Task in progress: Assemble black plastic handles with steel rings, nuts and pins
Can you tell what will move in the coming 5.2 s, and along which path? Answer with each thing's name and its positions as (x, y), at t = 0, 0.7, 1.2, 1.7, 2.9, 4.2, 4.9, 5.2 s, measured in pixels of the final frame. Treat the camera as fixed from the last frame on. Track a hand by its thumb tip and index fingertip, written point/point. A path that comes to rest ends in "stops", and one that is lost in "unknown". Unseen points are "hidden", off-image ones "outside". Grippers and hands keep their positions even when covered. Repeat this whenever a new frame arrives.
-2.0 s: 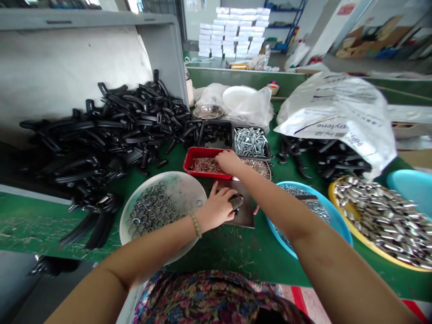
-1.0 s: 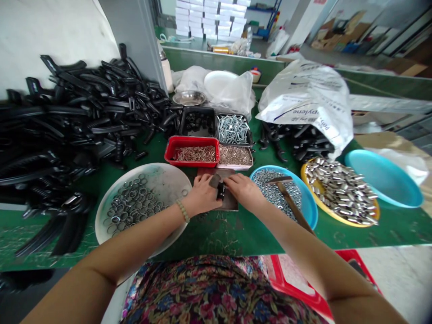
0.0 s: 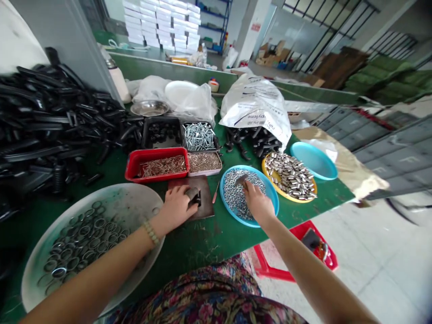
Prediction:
wooden-handled hammer: (255, 200) (275, 205) stops
black plastic handle with adjusting knob: (192, 198) (190, 191) (188, 195) (183, 200) (188, 190) (192, 214) (189, 224) (181, 201)
black plastic handle with curved hook: hidden hidden hidden hidden hidden (220, 208) (215, 228) (200, 210)
shiny steel coil spring: hidden hidden (210, 184) (204, 185) (193, 187) (192, 183) (199, 188) (201, 191)
left hand: (195, 203)/(199, 192) (203, 188)/(190, 174) (202, 193)/(190, 179) (193, 189)/(186, 185) (202, 195)/(198, 177) (197, 189)/(194, 193) (200, 195)/(196, 198) (193, 203)/(194, 194)
right hand: (244, 191)/(244, 184) (280, 174)/(280, 174) (215, 187)/(215, 183) (207, 187)/(208, 184) (202, 189)/(203, 186) (215, 177)/(213, 188) (205, 184)/(204, 199) (191, 163)/(187, 172)

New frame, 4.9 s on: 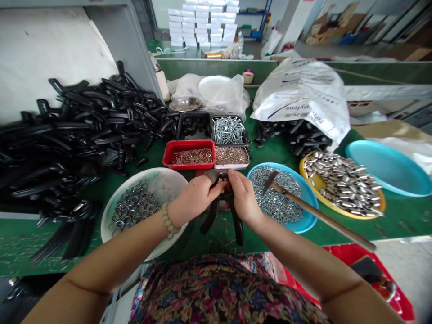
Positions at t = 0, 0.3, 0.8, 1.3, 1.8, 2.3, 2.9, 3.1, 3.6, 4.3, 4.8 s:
wooden-handled hammer: (312, 211) (312, 211) (312, 211) (312, 211) (312, 211) (312, 211) (259, 200) (251, 197) (311, 215) (297, 204) (297, 204)
black plastic handle with adjusting knob: (212, 209) (207, 187) (212, 195) (212, 195) (214, 193) (219, 197) (217, 192) (215, 192) (221, 190) (206, 197) (206, 197)
black plastic handle with curved hook: (236, 216) (223, 199) (210, 181) (210, 181) (217, 180) (219, 179) (220, 178) (218, 178) (225, 181) (223, 198) (223, 198)
shiny steel coil spring: (224, 179) (226, 181) (227, 186) (227, 186) (227, 185) (228, 186) (227, 185) (227, 185) (234, 183) (217, 180) (217, 180)
left hand: (224, 184)/(221, 186) (217, 190)/(219, 181) (195, 154)/(195, 155) (194, 145)/(197, 143) (215, 181)/(220, 170) (218, 183)/(225, 180) (214, 197)/(218, 186) (214, 195)/(215, 178) (216, 190)/(220, 188) (229, 149)/(227, 153) (220, 166)/(221, 165)
right hand: (230, 172)/(228, 188) (218, 153)/(214, 162) (207, 150)/(205, 151) (234, 177)/(232, 179) (232, 182)/(234, 185) (256, 185)/(257, 174) (244, 184)/(242, 180) (236, 183)/(233, 179) (275, 182)/(277, 176) (235, 151)/(235, 151) (236, 166)/(231, 165)

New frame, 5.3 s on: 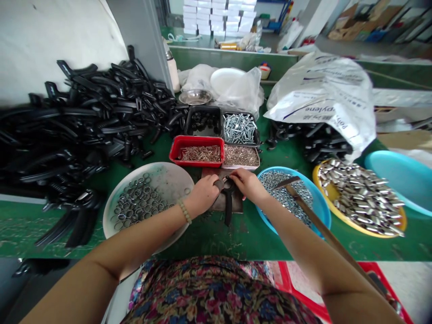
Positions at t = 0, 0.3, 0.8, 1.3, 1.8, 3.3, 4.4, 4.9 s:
wooden-handled hammer: (320, 227) (320, 227) (320, 227) (296, 218) (256, 196) (282, 216) (249, 212) (305, 223)
left hand: (221, 189)/(220, 188) (219, 192)/(219, 192) (221, 198)/(221, 193) (220, 198)/(221, 192) (218, 197)/(221, 192) (227, 188)/(225, 185) (205, 207)/(211, 199) (186, 158)/(188, 158)
right hand: (232, 177)/(230, 178) (229, 176)/(228, 178) (236, 179)/(232, 178) (281, 200)/(280, 189) (248, 188)/(244, 175) (267, 199)/(263, 191) (246, 209)/(242, 196) (261, 202)/(267, 197)

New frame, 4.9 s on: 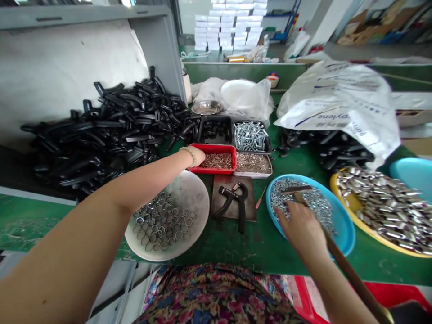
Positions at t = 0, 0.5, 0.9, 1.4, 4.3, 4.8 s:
black plastic handle with adjusting knob: (225, 203) (231, 206) (234, 205) (237, 207) hidden hidden
black plastic handle with curved hook: (242, 208) (247, 200) (250, 199) (252, 199) hidden hidden
left hand: (199, 165)/(201, 165) (202, 159)/(205, 157) (197, 162)/(199, 163) (199, 152)/(199, 151) unknown
right hand: (276, 210)/(282, 206) (247, 204)/(251, 205) (248, 202)/(248, 199) (246, 201)/(250, 200) unknown

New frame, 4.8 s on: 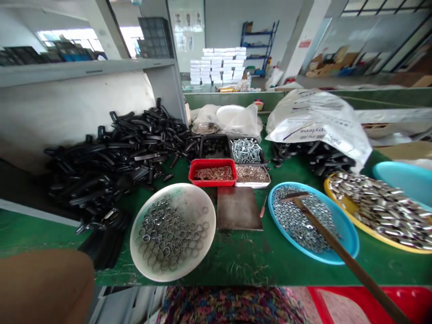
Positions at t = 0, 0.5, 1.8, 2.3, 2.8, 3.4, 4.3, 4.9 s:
black plastic adjusting knob: hidden hidden (247, 212) (231, 230) (251, 234) (322, 233) (260, 235) (259, 225)
steel bolt: hidden hidden (252, 221) (237, 224) (245, 220) (248, 220) (252, 221) (247, 217)

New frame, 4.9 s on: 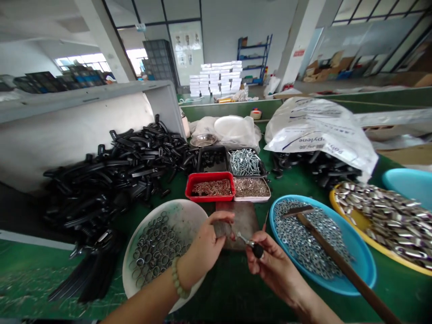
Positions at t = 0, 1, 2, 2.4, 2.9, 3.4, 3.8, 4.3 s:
black plastic adjusting knob: (258, 250) (259, 225) (255, 272) (256, 271) (258, 256) (259, 267) (254, 259) hidden
steel bolt: (245, 240) (251, 216) (246, 258) (248, 257) (250, 248) (252, 261) (249, 252) hidden
small steel nut: (239, 235) (247, 212) (243, 253) (244, 252) hidden hidden hidden hidden
black plastic handle: hidden hidden (222, 261) (221, 262) (233, 247) (240, 256) (236, 251) (239, 226)
left hand: (225, 234)/(237, 234) (178, 168)/(172, 161) (240, 234)/(242, 234) (234, 237)/(246, 232) (246, 239)/(239, 231) (261, 273)/(251, 253) (254, 258)/(249, 247) (240, 236)/(247, 218)
right hand: (258, 250)/(252, 246) (263, 227)/(258, 222) (266, 280)/(248, 269) (267, 277)/(250, 266) (265, 263)/(254, 254) (264, 266)/(258, 250) (256, 261)/(252, 247) (227, 185)/(227, 187)

